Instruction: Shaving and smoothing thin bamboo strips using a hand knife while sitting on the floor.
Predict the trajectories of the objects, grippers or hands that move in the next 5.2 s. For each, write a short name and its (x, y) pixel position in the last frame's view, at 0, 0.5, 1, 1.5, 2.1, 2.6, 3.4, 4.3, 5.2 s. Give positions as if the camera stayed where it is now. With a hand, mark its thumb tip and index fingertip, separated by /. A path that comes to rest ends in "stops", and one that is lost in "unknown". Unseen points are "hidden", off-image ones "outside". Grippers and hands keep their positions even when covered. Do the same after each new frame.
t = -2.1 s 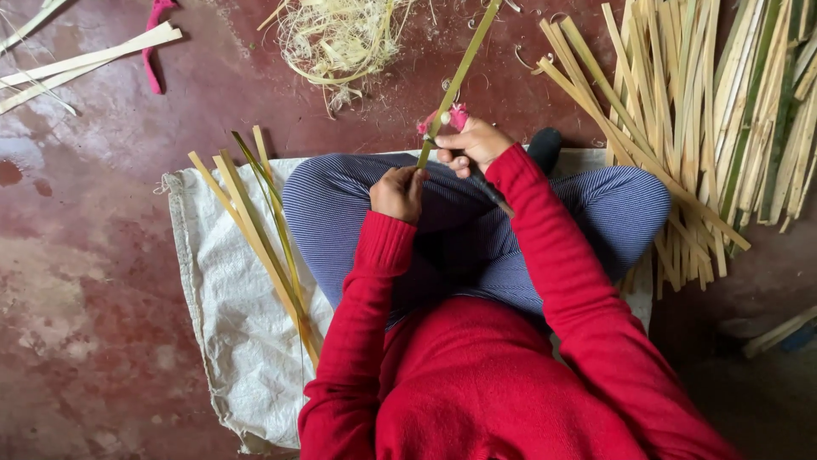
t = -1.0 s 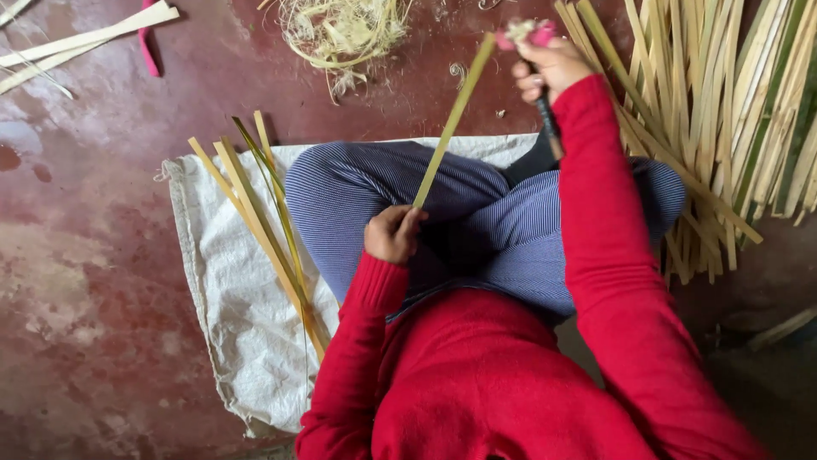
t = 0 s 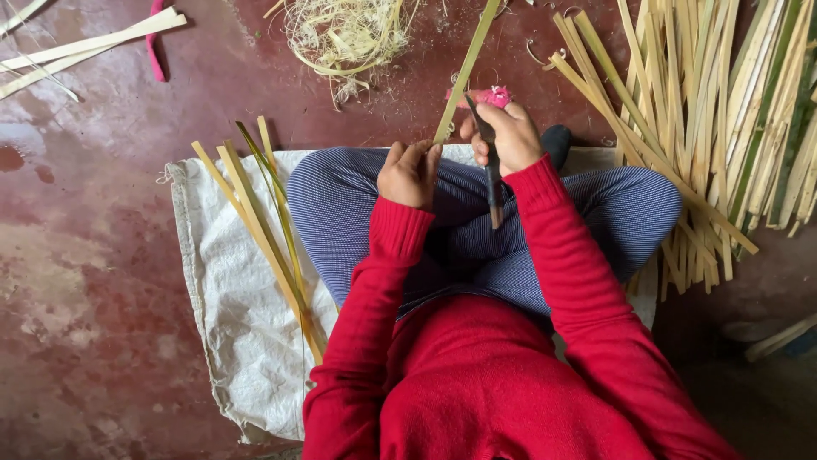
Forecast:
dark-handled knife: (492, 164) (491, 166) (499, 165) (521, 136) (549, 116) (532, 90) (506, 163) (490, 181) (499, 183)
thin green bamboo strip: (462, 79) (468, 83) (471, 82) (470, 95) (464, 109) (467, 107) (311, 183) (457, 91) (468, 102)
left hand: (440, 148)/(430, 145) (426, 149)/(428, 153) (425, 152)/(427, 153) (428, 171)/(427, 152) (440, 178)/(438, 178) (426, 189)/(430, 197) (347, 121)/(339, 118) (433, 143)/(443, 129) (449, 153)/(439, 146)
right hand: (475, 105)/(471, 108) (460, 113)/(454, 109) (463, 115)/(455, 110) (491, 83)/(484, 76) (540, 32)/(532, 30) (507, 58)/(515, 62) (508, 75)/(498, 95) (451, 143)/(452, 167) (453, 145)/(461, 163)

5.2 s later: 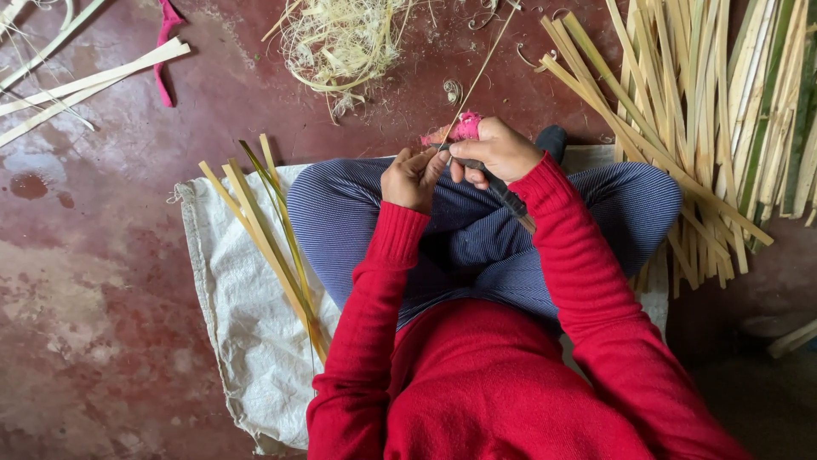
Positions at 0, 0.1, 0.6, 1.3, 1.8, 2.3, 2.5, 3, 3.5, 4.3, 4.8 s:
dark-handled knife: (495, 184) (495, 183) (493, 195) (500, 181) (502, 175) (503, 171) (519, 152) (553, 124) (587, 94) (488, 183) (478, 187)
thin green bamboo strip: (462, 105) (462, 107) (453, 109) (462, 111) (463, 111) (462, 113) (466, 116) (477, 124) (457, 148) (419, 135) (432, 113)
left hand: (446, 156)/(437, 150) (446, 158)/(437, 151) (435, 162)/(439, 152) (449, 159)/(442, 151) (446, 160)/(441, 151) (443, 163)/(439, 150) (441, 168)/(432, 156) (437, 198)/(431, 186) (416, 228)/(415, 215) (412, 159)/(416, 147) (425, 159)/(429, 166)
right hand: (447, 149)/(456, 166) (448, 144)/(457, 165) (444, 157)/(443, 162) (449, 143)/(454, 163) (457, 135)/(461, 153) (457, 131)/(465, 155) (485, 111)/(478, 108) (522, 77)/(521, 79) (570, 33)/(563, 25) (453, 129)/(443, 122) (433, 151)/(432, 145)

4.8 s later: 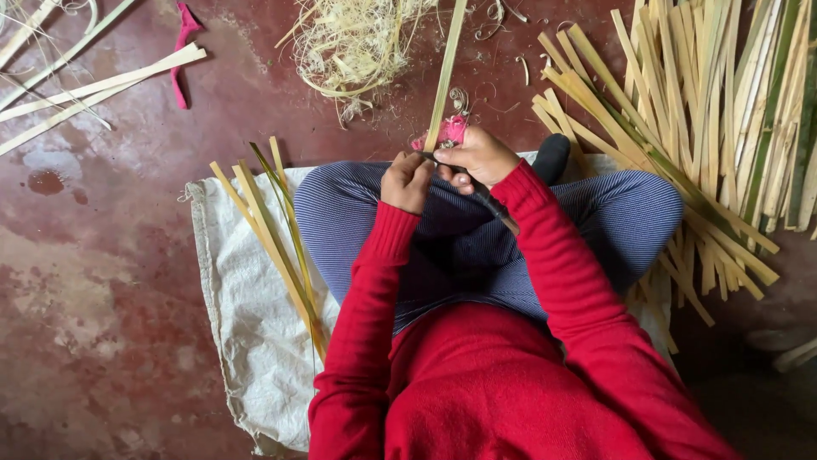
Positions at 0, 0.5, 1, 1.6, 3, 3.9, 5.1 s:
dark-handled knife: (480, 190) (480, 194) (483, 192) (498, 168) (480, 186) (481, 185) (494, 158)
right hand: (437, 154)/(436, 149) (435, 156)/(436, 149) (440, 154)/(446, 158) (464, 123)/(463, 120) (437, 145)/(443, 150) (437, 151)/(442, 147) (462, 110)/(453, 110)

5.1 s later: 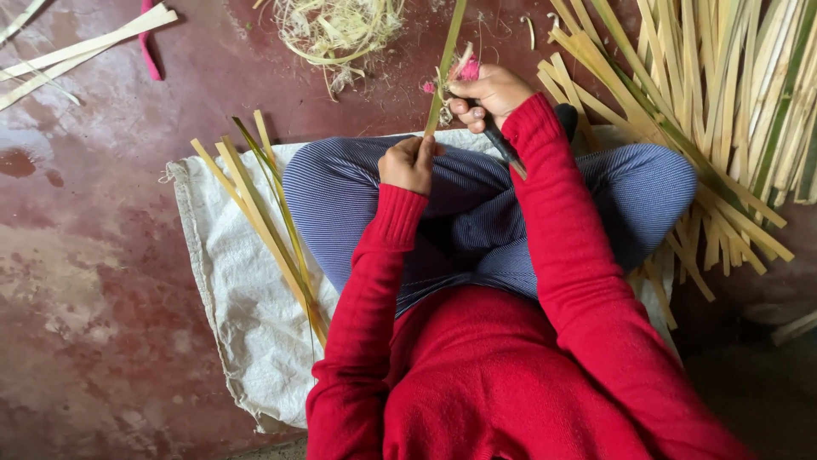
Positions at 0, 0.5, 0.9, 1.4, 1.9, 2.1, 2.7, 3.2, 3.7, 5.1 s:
dark-handled knife: (493, 132) (495, 142) (475, 153) (477, 162) (479, 163) (485, 158) (521, 122) (482, 155) (482, 155) (534, 95)
thin green bamboo strip: (438, 102) (442, 78) (433, 86) (432, 90) (438, 92) (444, 91) (462, 101) (435, 87) (436, 93) (448, 116)
left hand: (429, 140)/(435, 148) (431, 107)/(432, 111) (419, 123)/(429, 140) (427, 132)/(430, 139) (433, 136)/(434, 144) (438, 134)/(438, 139) (445, 132)/(439, 140) (429, 128)/(432, 124) (435, 127)/(429, 133) (429, 155)/(422, 157)
right hand: (457, 79)/(448, 79) (457, 93)/(447, 88) (438, 116)/(427, 114) (434, 124)/(435, 119) (436, 123)/(433, 116) (440, 120)/(447, 121) (493, 68)/(487, 62) (443, 118)/(438, 114) (442, 117)/(443, 120) (510, 34)/(512, 34)

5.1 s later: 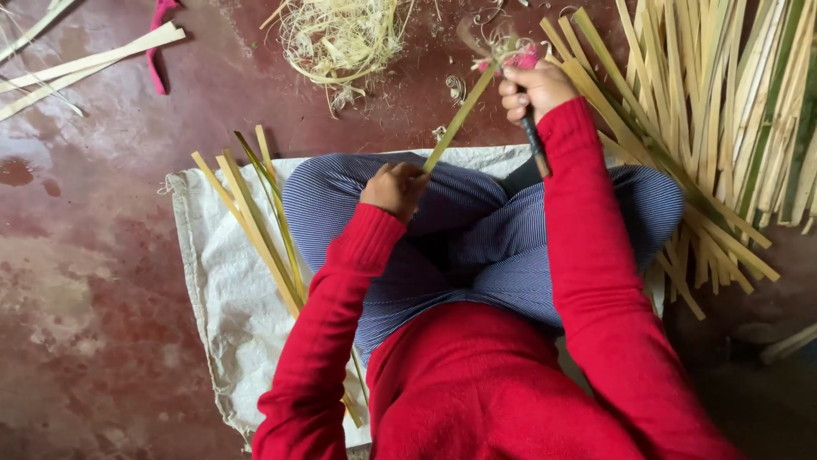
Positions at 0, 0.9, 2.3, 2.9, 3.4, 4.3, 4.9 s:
dark-handled knife: (527, 124) (482, 174) (491, 179) (498, 159) (483, 180) (533, 130) (535, 141)
thin green bamboo strip: (444, 141) (438, 138) (449, 124) (448, 142) (440, 133) (436, 129) (439, 138)
left hand: (425, 178)/(418, 179) (432, 167)/(432, 170) (447, 143)/(446, 154) (445, 158)/(441, 173) (444, 149)/(447, 156) (434, 145)/(437, 148) (437, 148)/(445, 167)
right hand: (505, 66)/(507, 66) (445, 140)/(447, 129) (452, 135)/(458, 137) (465, 107)/(477, 111) (443, 138)/(450, 139) (492, 58)/(489, 62) (444, 102)/(448, 101)

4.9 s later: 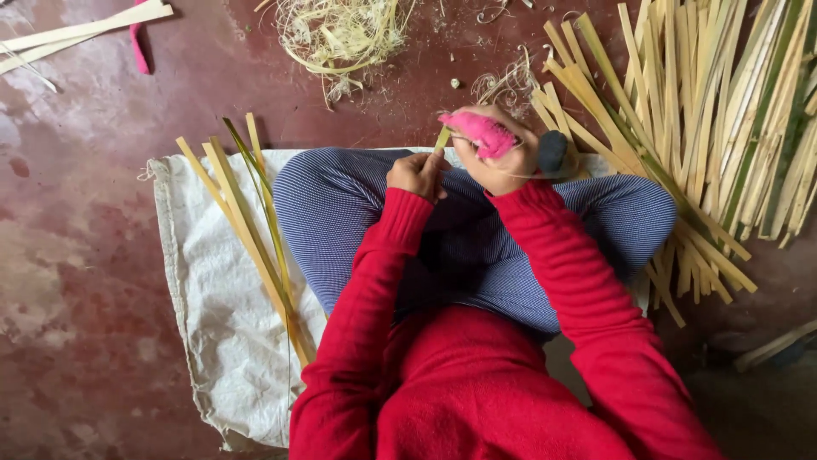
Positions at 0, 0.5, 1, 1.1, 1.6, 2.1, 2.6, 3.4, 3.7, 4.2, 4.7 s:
dark-handled knife: (543, 152) (486, 177) (506, 154) (516, 146) (491, 176) (553, 119) (508, 160) (518, 171) (495, 209) (482, 206) (483, 202)
thin green bamboo strip: (442, 141) (447, 125) (449, 144) (452, 150) (446, 134) (462, 157) (468, 152) (456, 141) (451, 130) stops
left hand: (439, 151)/(446, 170) (443, 149)/(440, 155) (438, 168)/(435, 167) (440, 174)/(436, 172) (440, 164)/(441, 162) (449, 185)/(449, 181) (453, 182)/(449, 173) (432, 190)/(433, 183) (431, 173)/(440, 167) (438, 172)/(440, 183) (442, 173)/(441, 186)
right hand: (452, 106)/(456, 105) (452, 138)/(447, 122) (478, 107)/(473, 90) (490, 94)/(485, 80) (457, 138)/(455, 136) (546, 54)/(535, 50) (494, 102)/(489, 89) (513, 111)/(512, 105) (464, 165)/(455, 162) (442, 167)/(448, 166) (444, 165)/(452, 168)

